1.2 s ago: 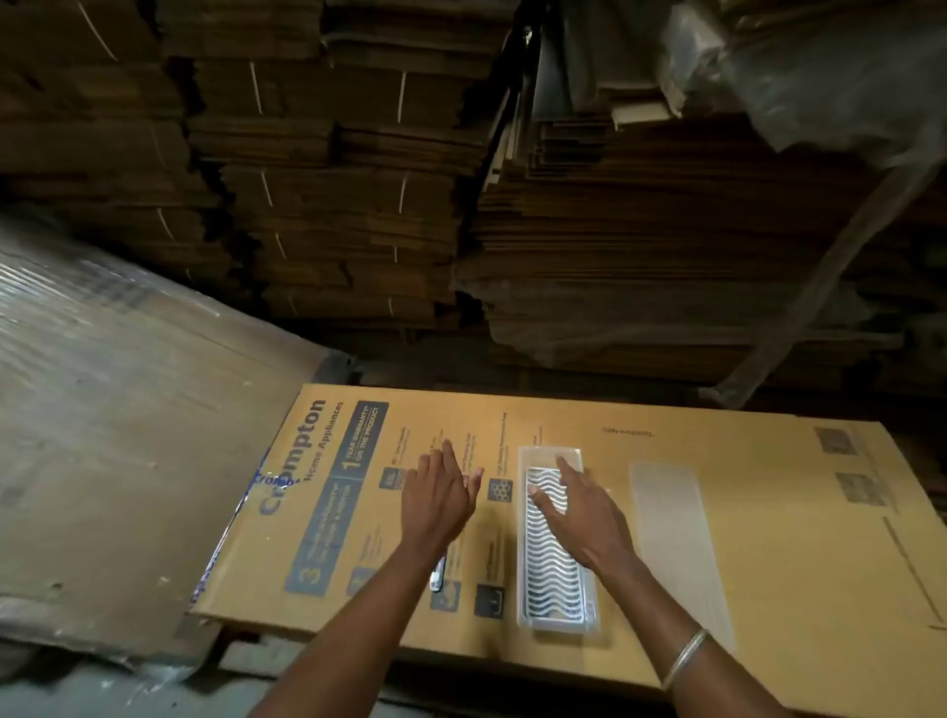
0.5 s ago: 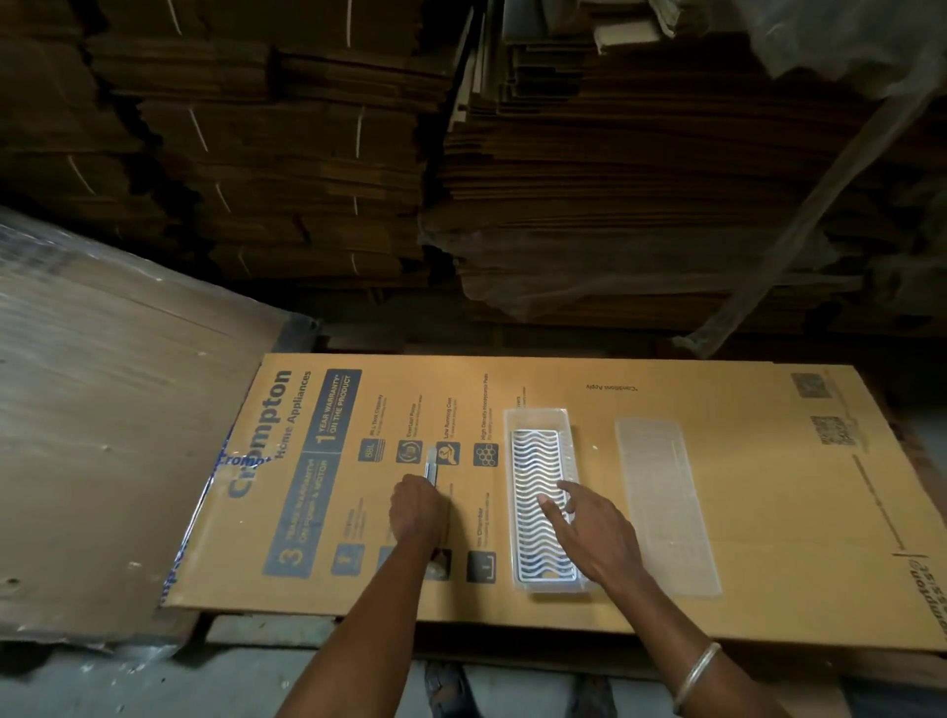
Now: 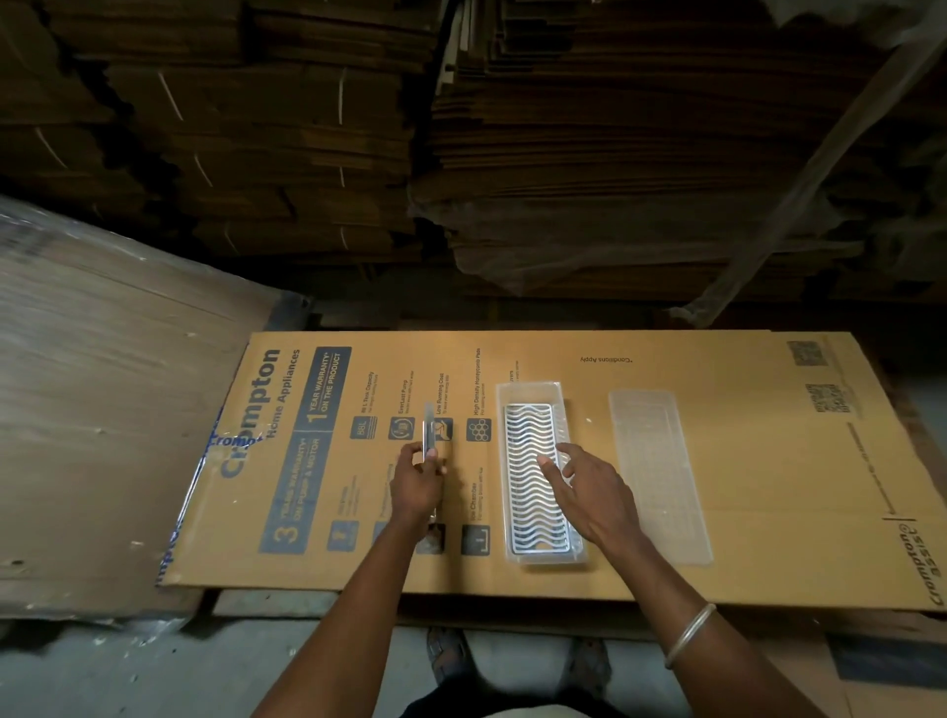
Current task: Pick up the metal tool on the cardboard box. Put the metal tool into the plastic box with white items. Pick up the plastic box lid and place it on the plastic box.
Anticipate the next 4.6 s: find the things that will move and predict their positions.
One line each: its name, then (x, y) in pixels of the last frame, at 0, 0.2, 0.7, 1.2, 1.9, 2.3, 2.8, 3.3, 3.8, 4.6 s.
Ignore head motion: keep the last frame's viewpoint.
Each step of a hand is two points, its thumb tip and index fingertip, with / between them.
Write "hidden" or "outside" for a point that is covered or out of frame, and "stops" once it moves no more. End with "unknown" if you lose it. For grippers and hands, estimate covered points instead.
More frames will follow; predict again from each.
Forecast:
slim metal utility knife: (429, 449) (430, 443) (446, 465) (514, 460) (537, 440) (534, 443) (539, 450) (536, 476) stops
translucent plastic lid: (660, 472) (660, 472) (660, 472) (660, 472) (660, 472) (657, 465) (660, 472) (573, 452) (536, 466) (541, 473)
left hand: (432, 450)/(430, 450) (432, 448)/(433, 433) (449, 488)/(442, 443) (508, 458)/(514, 480) (529, 465)/(531, 453) (529, 474)/(531, 460) (532, 464)/(537, 446) (494, 479)/(499, 487) (526, 556)/(504, 514) (513, 483)/(510, 382)
right hand: (544, 454)/(559, 442) (543, 450)/(555, 440) (540, 448)/(552, 436) (595, 451)/(605, 447) (654, 462)/(663, 468) (632, 483)/(677, 467) (621, 496)/(680, 459) (536, 483)/(590, 430) (495, 493)/(550, 436) (573, 472)/(548, 388)

